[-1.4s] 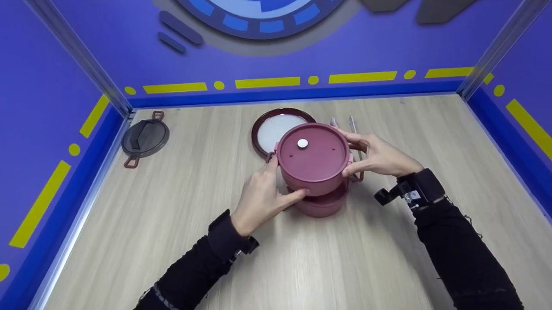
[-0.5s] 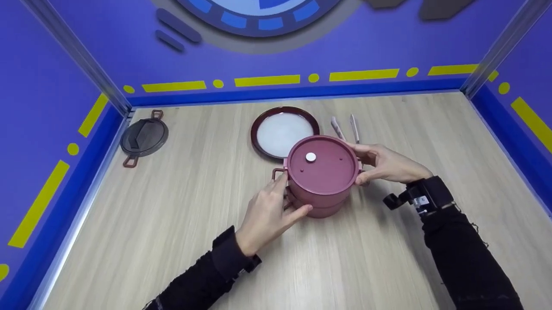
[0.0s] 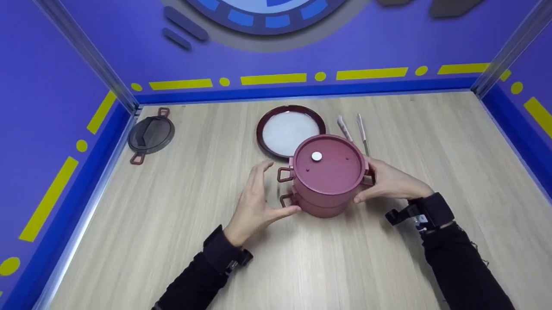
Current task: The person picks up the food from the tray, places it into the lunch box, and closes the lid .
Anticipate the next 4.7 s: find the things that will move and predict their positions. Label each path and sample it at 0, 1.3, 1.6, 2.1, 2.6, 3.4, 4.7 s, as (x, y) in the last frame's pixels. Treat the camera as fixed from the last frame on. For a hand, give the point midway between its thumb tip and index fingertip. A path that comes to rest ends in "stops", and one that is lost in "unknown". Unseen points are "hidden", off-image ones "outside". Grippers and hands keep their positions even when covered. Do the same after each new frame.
pink lunch box tier with white valve: (328, 171) (317, 173) stops
left hand: (291, 188) (294, 181) (291, 180) (287, 182) (283, 186) (284, 173) (285, 158)
right hand: (351, 179) (330, 191) (334, 193) (342, 188) (345, 185) (352, 166) (348, 159)

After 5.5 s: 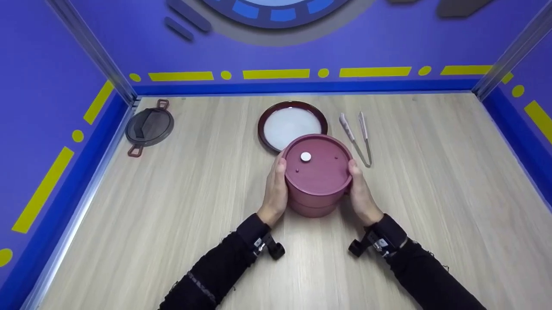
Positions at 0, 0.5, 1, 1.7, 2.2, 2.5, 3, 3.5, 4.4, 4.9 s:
right hand: (349, 158) (349, 159) (349, 157) (349, 157) (353, 154) (357, 180) (355, 197) (352, 196) (348, 193) (348, 193)

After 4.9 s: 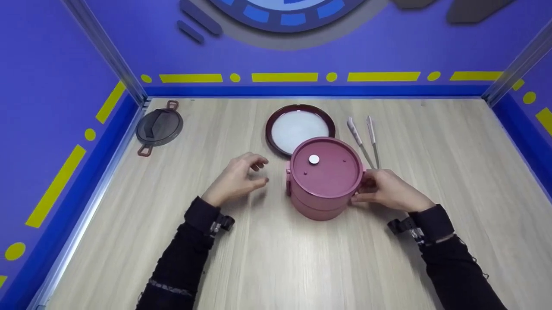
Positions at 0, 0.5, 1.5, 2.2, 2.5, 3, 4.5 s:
smoky transparent lid with handle and latches: (160, 127) (160, 127) (161, 126) (167, 128) (170, 128) (197, 115) (323, 152)
left hand: (270, 175) (217, 141) (149, 130) (158, 134) (161, 133) (187, 123) (306, 150)
right hand: (355, 197) (352, 192) (357, 192) (359, 190) (360, 187) (364, 177) (369, 166)

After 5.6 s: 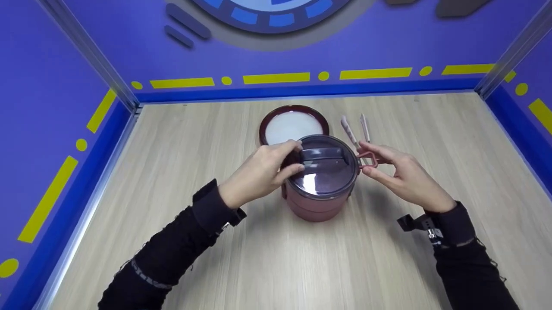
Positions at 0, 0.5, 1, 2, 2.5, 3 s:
left hand: (305, 163) (285, 175) (287, 176) (281, 144) (290, 143) unknown
right hand: (363, 160) (365, 162) (362, 167) (360, 142) (346, 142) unknown

